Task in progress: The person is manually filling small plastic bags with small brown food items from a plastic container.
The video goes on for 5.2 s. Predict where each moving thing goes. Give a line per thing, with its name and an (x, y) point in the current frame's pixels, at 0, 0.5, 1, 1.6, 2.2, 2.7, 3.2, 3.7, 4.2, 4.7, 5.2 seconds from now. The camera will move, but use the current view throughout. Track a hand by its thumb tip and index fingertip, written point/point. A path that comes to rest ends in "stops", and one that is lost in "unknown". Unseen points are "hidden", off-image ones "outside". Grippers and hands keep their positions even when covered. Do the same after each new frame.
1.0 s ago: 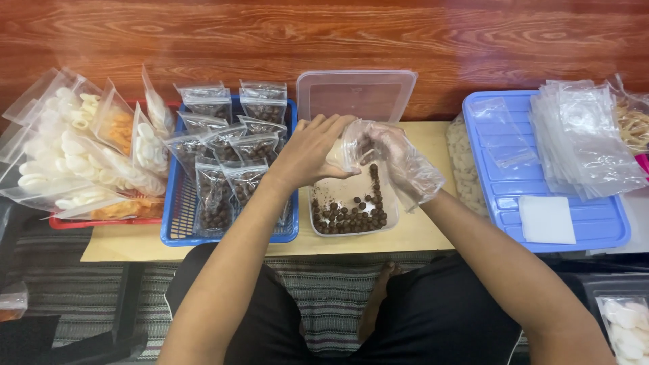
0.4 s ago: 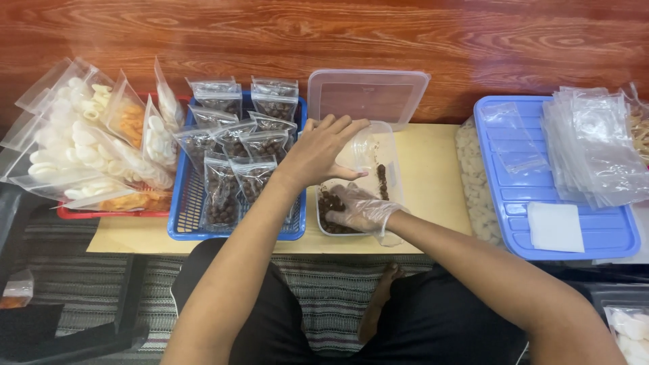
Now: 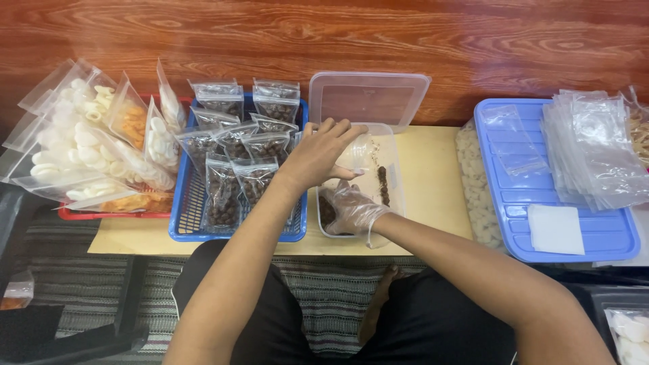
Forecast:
handful of small brown balls: (335, 211) (334, 211) (333, 210) (338, 208) (390, 150) (379, 147) (376, 152) hidden hidden hidden hidden
left hand: (354, 178)/(366, 130) (354, 178)/(366, 129) (355, 178)/(365, 129) (349, 176)/(362, 131) (357, 179)/(362, 139) (359, 178)/(355, 140) (359, 178)/(359, 138) (358, 178)/(359, 139) (355, 176)/(356, 135) stops
right hand: (325, 233)/(324, 197) (330, 231)/(323, 202) (331, 225)/(323, 193) (338, 217)/(331, 206) (373, 149)/(375, 138) (370, 138)/(367, 130) (378, 147)/(365, 132) (382, 139)/(382, 132) (326, 222)/(327, 203) (317, 231)/(322, 223) (336, 239)/(333, 225)

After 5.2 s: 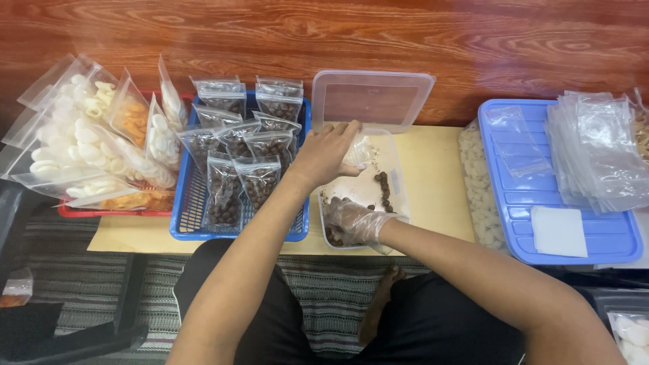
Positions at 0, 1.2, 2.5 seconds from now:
small clear plastic bag: (357, 151) (356, 154) (340, 142)
handful of small brown balls: (337, 227) (371, 141) hidden
left hand: (360, 174)/(359, 131) (354, 177)/(355, 139) (347, 167)/(342, 124)
right hand: (338, 238)/(335, 224) (367, 142)/(359, 127) (328, 168)/(326, 169)

